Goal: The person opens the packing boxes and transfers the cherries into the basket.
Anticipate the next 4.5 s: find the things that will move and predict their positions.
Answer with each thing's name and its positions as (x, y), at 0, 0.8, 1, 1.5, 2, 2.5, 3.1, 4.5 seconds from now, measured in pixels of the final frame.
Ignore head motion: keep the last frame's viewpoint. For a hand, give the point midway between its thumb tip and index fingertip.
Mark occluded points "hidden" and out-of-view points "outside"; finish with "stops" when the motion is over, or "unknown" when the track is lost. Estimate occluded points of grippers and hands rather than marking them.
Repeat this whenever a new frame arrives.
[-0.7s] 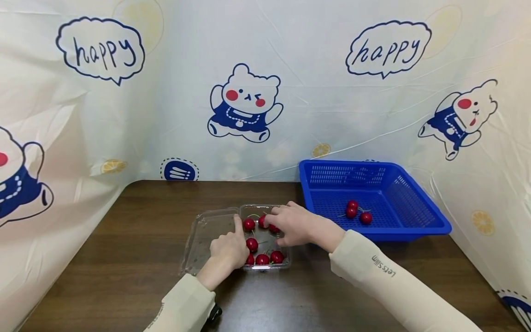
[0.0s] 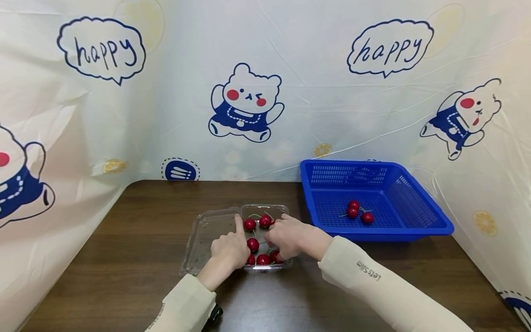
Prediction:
red cherry with stem: (275, 255) (272, 248) (270, 249) (268, 250) (265, 248) (265, 248) (266, 247) (279, 205)
right hand: (268, 255) (264, 248) (263, 248) (261, 251) (259, 247) (259, 248) (259, 245) (269, 210)

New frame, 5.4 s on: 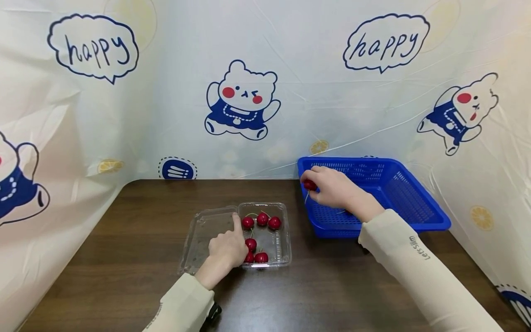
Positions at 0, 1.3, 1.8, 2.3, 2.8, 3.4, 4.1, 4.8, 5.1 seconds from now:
red cherry with stem: (310, 184) (351, 175) (360, 183) (364, 196) (365, 199) (362, 200) (352, 208) stops
right hand: (297, 188) (339, 180) (351, 188) (355, 201) stops

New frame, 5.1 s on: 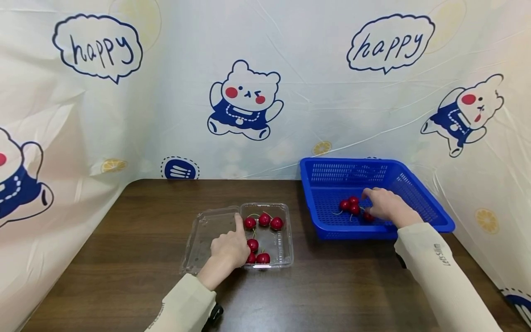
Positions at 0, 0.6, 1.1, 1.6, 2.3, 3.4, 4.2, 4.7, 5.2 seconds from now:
right hand: (356, 206) (352, 201) (345, 196) (333, 193) (305, 193) (263, 227) (254, 252) stops

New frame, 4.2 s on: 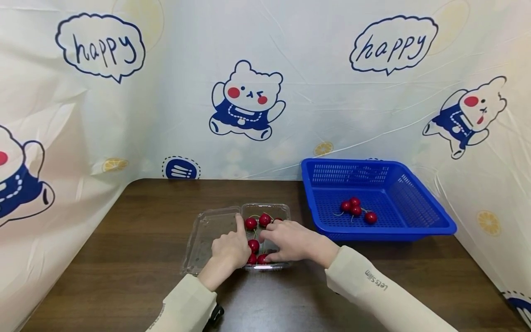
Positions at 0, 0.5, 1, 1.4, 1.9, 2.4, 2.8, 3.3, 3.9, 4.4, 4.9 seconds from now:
red cherry with stem: (263, 259) (263, 259) (265, 256) (269, 247) (269, 246) (267, 247) (266, 247) (266, 247) (266, 247) (266, 244) (263, 243)

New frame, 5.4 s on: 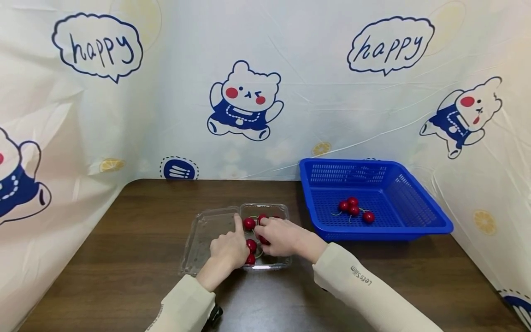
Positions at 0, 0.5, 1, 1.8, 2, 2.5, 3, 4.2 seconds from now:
red cherry with stem: (265, 239) (273, 221) (284, 204) (310, 187) (314, 183) (328, 175) (344, 173) (365, 177)
right hand: (253, 243) (261, 226) (271, 210) (295, 192) (300, 188) (313, 181) (330, 178) (352, 181)

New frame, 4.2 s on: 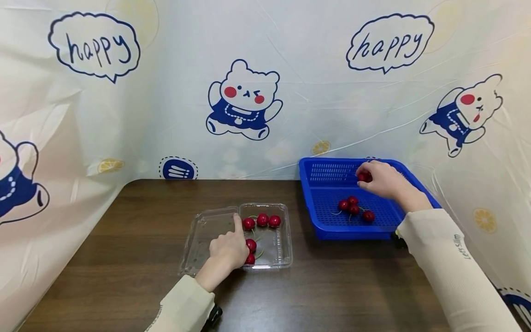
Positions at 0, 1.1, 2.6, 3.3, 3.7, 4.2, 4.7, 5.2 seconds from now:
red cherry with stem: (364, 176) (364, 201) (360, 207) (353, 208) stops
right hand: (351, 180) (353, 206) (349, 212) (351, 210) (353, 206) (353, 201) (345, 200) (338, 194)

